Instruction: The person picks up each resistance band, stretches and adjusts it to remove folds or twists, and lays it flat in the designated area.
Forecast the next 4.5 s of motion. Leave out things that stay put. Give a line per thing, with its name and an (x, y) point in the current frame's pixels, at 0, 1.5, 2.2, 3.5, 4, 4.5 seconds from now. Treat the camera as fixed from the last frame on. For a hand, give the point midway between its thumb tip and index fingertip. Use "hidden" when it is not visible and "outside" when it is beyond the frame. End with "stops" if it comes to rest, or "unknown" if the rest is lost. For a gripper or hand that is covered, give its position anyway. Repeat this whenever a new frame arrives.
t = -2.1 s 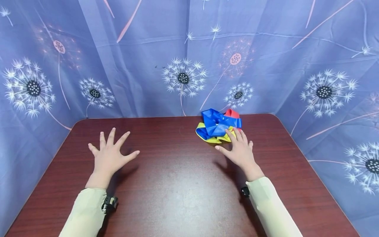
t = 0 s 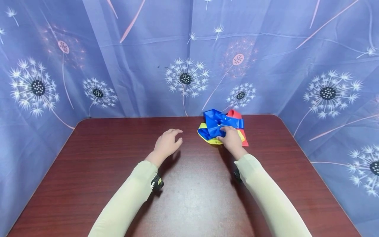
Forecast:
blue resistance band: (217, 128) (213, 123) (204, 132) (186, 149) (188, 149) (190, 147)
left hand: (184, 135) (189, 131) (193, 137) (181, 159) (172, 166) (159, 162)
right hand: (221, 133) (213, 123) (197, 139) (199, 131) (214, 126) (226, 129)

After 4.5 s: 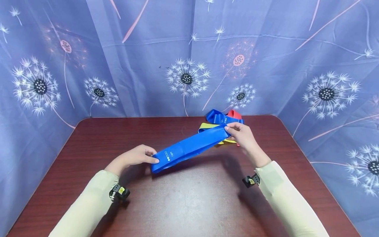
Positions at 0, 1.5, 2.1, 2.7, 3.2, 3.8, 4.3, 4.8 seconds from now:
blue resistance band: (191, 146) (178, 166) (178, 167) (173, 166) (168, 161) (172, 162) (176, 161) (176, 164)
left hand: (160, 162) (152, 159) (153, 158) (154, 161) (148, 160) (144, 163) (143, 163) (142, 160)
right hand: (227, 128) (194, 154) (174, 159) (180, 155) (195, 146) (208, 148) (215, 153) (214, 160)

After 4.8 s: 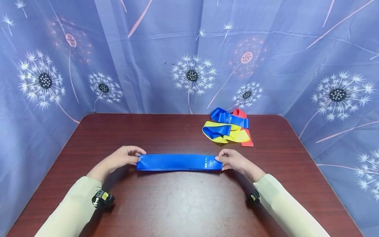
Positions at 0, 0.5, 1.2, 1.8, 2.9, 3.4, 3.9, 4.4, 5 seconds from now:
blue resistance band: (179, 162) (180, 166) (180, 169) (179, 170) (178, 176) (179, 183) (179, 188) stops
left hand: (145, 157) (146, 160) (147, 162) (143, 166) (140, 173) (139, 178) (138, 184) stops
right hand: (219, 159) (220, 163) (219, 165) (220, 166) (220, 174) (222, 180) (222, 185) stops

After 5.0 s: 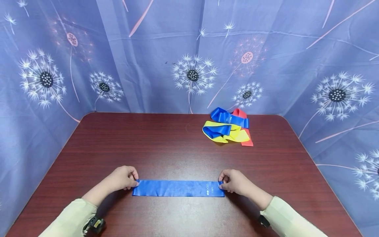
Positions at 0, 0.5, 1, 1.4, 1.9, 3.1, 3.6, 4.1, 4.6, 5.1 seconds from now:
blue resistance band: (217, 131) (217, 131) (217, 131) (217, 131) (217, 131) (215, 132) (216, 130) (218, 124) (209, 127) (208, 123)
left hand: (139, 184) (140, 182) (145, 172) (160, 151) (174, 137) (193, 135) (197, 132) (202, 128) (209, 127) (208, 133)
right hand: (222, 186) (222, 183) (224, 169) (229, 149) (236, 131) (225, 131) (227, 123) (224, 116) (214, 119) (219, 109)

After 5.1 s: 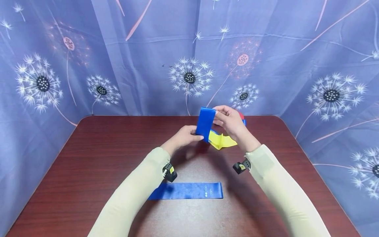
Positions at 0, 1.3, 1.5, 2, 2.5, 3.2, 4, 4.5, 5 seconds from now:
blue resistance band: (205, 124) (202, 142) (201, 146) (190, 152) (184, 162) (181, 164) (181, 164) (181, 161) (180, 161)
left hand: (205, 135) (182, 153) (177, 155) (160, 155) (151, 156) (149, 159) (148, 159) (148, 156) (145, 158)
right hand: (216, 111) (238, 119) (236, 125) (230, 144) (224, 163) (222, 171) (219, 162) (220, 160) (219, 158)

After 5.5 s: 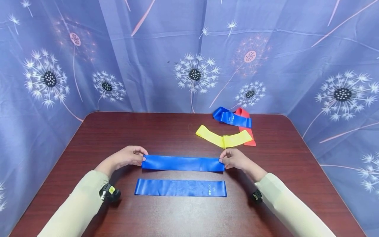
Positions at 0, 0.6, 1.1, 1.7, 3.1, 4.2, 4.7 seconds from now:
blue resistance band: (183, 163) (182, 169) (182, 169) (181, 172) stops
left hand: (149, 159) (148, 163) (147, 165) (145, 169) (144, 170) (152, 157) (166, 150)
right hand: (222, 161) (220, 166) (220, 166) (219, 169) (220, 169) (228, 151) (229, 145)

